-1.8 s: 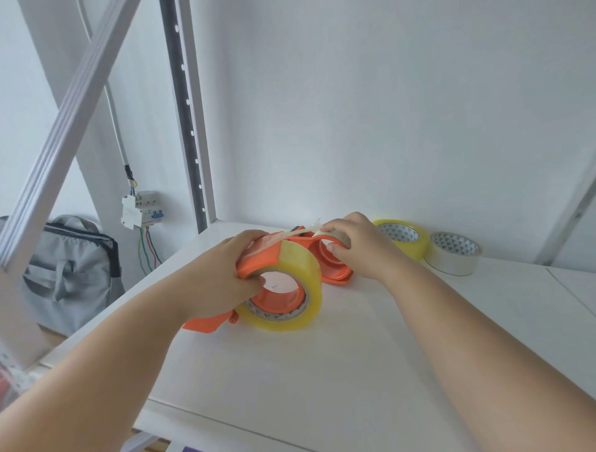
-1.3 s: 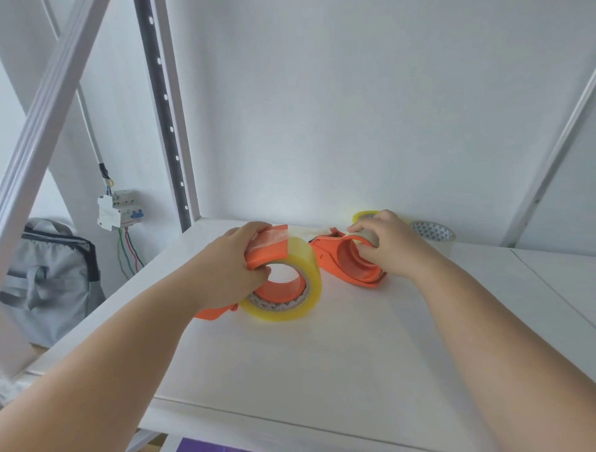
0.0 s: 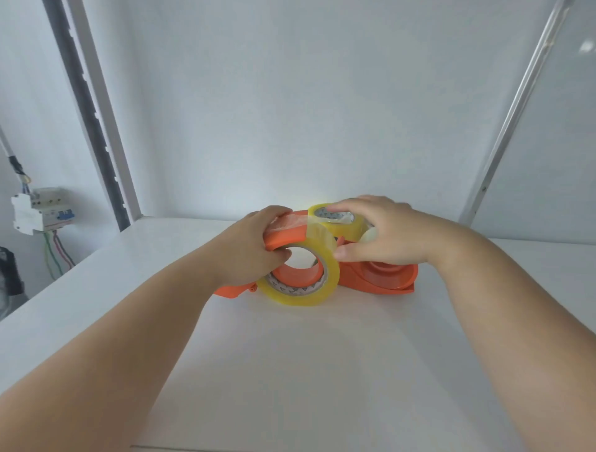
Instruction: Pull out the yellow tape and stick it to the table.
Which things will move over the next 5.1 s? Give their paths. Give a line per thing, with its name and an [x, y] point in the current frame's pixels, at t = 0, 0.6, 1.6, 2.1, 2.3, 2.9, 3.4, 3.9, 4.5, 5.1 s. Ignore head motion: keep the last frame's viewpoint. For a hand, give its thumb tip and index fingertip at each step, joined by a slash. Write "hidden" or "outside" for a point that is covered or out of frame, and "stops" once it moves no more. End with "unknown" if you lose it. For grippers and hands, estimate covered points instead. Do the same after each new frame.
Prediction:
orange tape dispenser with yellow tape: [287, 261] [269, 250] [268, 236] [260, 230] [259, 229] [255, 230] [246, 239] [249, 236] [275, 225] [283, 227]
left hand: [286, 246]/[293, 211] [266, 235]/[278, 212] [266, 208]/[267, 203] [177, 159]/[183, 164] [142, 185]/[146, 189] [116, 237]/[115, 225] [158, 223]/[158, 216] [189, 239]/[177, 250] [204, 244]/[177, 255] [204, 244]/[178, 264]
right hand: [330, 253]/[321, 207] [258, 235]/[261, 202] [259, 215]/[265, 197] [256, 217]/[259, 194] [254, 216]/[257, 194] [242, 226]/[256, 196] [225, 217]/[228, 204] [212, 215]/[233, 216] [211, 238]/[218, 234] [217, 241]/[226, 239]

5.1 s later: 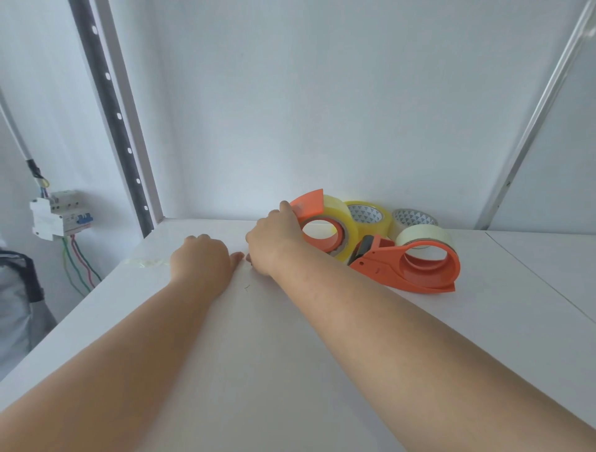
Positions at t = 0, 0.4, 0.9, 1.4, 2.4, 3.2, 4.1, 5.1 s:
orange tape dispenser with yellow tape: [317, 226] [322, 229] [325, 230] [331, 226] [318, 251] [367, 257] [390, 258] [392, 254]
left hand: [237, 246]/[212, 267] [237, 250]/[224, 269] [227, 267]/[226, 272] [251, 252]/[227, 274] [256, 250]/[224, 271] [256, 250]/[222, 272] [256, 250]/[222, 272] [243, 246]/[214, 259]
right hand: [253, 243]/[259, 241] [258, 240]/[263, 243] [259, 244]/[263, 234] [262, 244]/[267, 236] [278, 261]/[284, 242] [333, 263]/[325, 247] [360, 267]/[346, 250] [353, 270]/[348, 249]

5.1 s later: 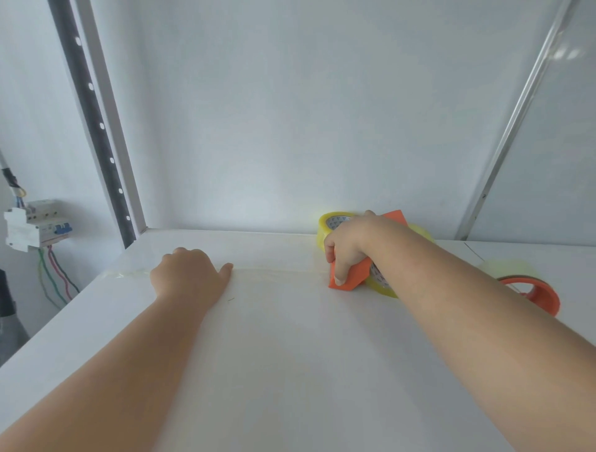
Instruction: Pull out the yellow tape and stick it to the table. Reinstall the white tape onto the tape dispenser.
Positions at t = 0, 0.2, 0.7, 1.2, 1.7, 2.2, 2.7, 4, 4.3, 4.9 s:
orange tape dispenser with yellow tape: [372, 266] [372, 265] [379, 262] [390, 251] stops
orange tape dispenser with black roller: [529, 294] [529, 294] [529, 294] [529, 294] [529, 294] [529, 294] [529, 294] [390, 380] [261, 381] [207, 360]
white tape roll: [508, 272] [508, 272] [508, 272] [508, 272] [508, 272] hidden hidden [399, 331] [304, 341] [247, 328]
left hand: [226, 257]/[197, 270] [227, 256]/[201, 262] [276, 236]/[265, 245] [322, 232]/[323, 240] [340, 261]/[340, 260] [396, 258]/[402, 252] [460, 284]/[452, 271] [335, 328]/[356, 294] [285, 403]/[276, 278] [250, 372]/[236, 275]
right hand: [335, 281]/[331, 260] [333, 282]/[330, 262] [324, 276]/[325, 252] [330, 239]/[346, 247] [351, 259]/[350, 259] [419, 235]/[411, 231] [460, 256]/[461, 245] [337, 343]/[335, 292] [285, 299]/[264, 273] [273, 296]/[261, 284]

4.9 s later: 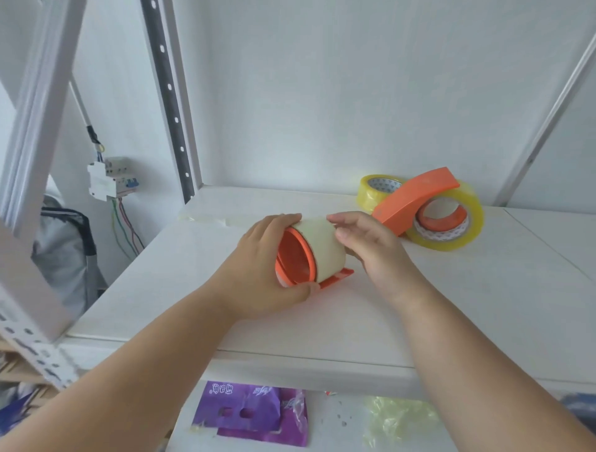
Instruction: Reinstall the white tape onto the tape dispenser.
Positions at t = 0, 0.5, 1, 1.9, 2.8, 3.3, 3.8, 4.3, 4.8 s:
orange tape dispenser with black roller: [300, 261] [295, 254] [286, 242] [307, 251] [269, 234] [268, 235] [277, 233] [282, 222] [295, 209]
white tape roll: [319, 250] [307, 219] [288, 179] [330, 195] [355, 214] [366, 242] [380, 244] [376, 232] [376, 232]
yellow tape roll: [380, 193] [380, 193] [380, 193] [380, 193] [380, 193] [380, 193] [380, 193] [380, 193] [392, 184]
left hand: [317, 288]/[300, 216] [299, 238]/[283, 178] [273, 169]/[274, 165] [297, 181]/[315, 181] [251, 167]/[271, 160] [254, 167]/[277, 162] [263, 169]/[276, 162] [262, 166]/[277, 171] [273, 168]/[282, 164]
right hand: [336, 231]/[324, 222] [319, 263]/[321, 249] [309, 270]/[322, 259] [326, 217]/[343, 177] [348, 238]/[374, 218] [345, 249]/[373, 234] [359, 250]/[388, 222] [351, 177]/[371, 159] [365, 187]/[362, 189]

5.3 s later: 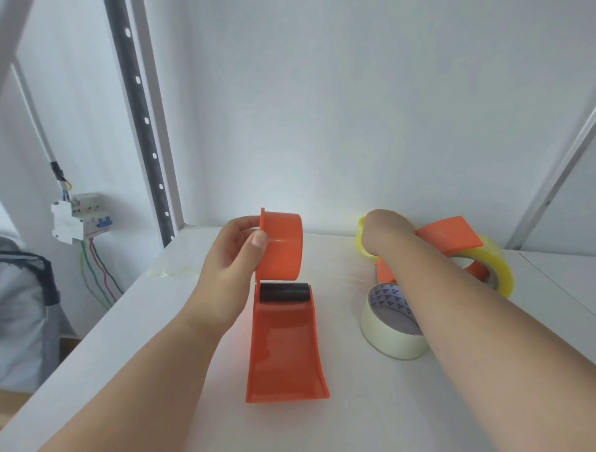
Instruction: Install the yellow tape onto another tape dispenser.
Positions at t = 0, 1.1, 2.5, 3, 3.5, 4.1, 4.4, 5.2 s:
orange tape dispenser with black roller: [284, 312] [282, 312] [277, 346] [277, 354] [278, 326] [282, 321] stops
yellow tape roll: [374, 238] [313, 237] [283, 278] [269, 313] [255, 293] [250, 286] [253, 283] [248, 288]
left hand: [259, 234]/[270, 220] [248, 230]/[263, 236] [263, 263]/[290, 223] [280, 287]/[291, 237] [247, 243]/[256, 223] [271, 252]/[257, 223] [240, 243]/[245, 237] [257, 234]/[263, 236]
right hand: [378, 241]/[372, 244] [330, 289]/[321, 251] unknown

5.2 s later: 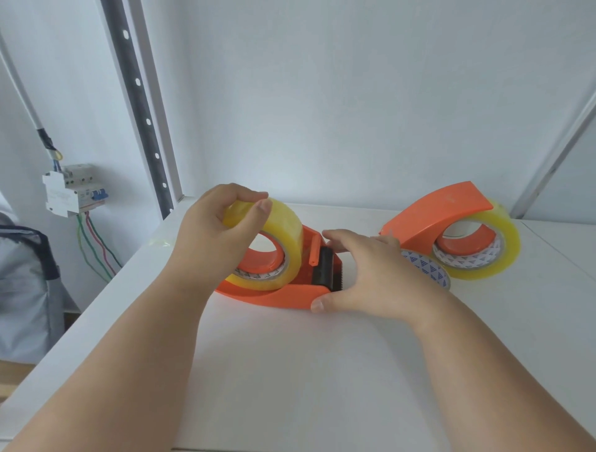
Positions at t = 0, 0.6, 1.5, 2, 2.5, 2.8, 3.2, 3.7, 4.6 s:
white tape roll: [427, 272] [408, 298] [467, 298] stops
left hand: [263, 197]/[270, 200] [270, 198]/[275, 196] [266, 198]/[270, 196] [272, 195]/[275, 193] [253, 190]/[269, 192] [247, 194]/[270, 190] [243, 193]/[266, 186] [238, 203]/[267, 192] [298, 208]/[288, 189]
right hand: [306, 304]/[318, 223] [350, 252]/[350, 222] [326, 253]/[321, 250] [318, 257]/[312, 253] [316, 250]/[306, 252] [312, 252]/[309, 255] [315, 245]/[305, 245] [314, 242]/[305, 237] [318, 263]/[310, 255]

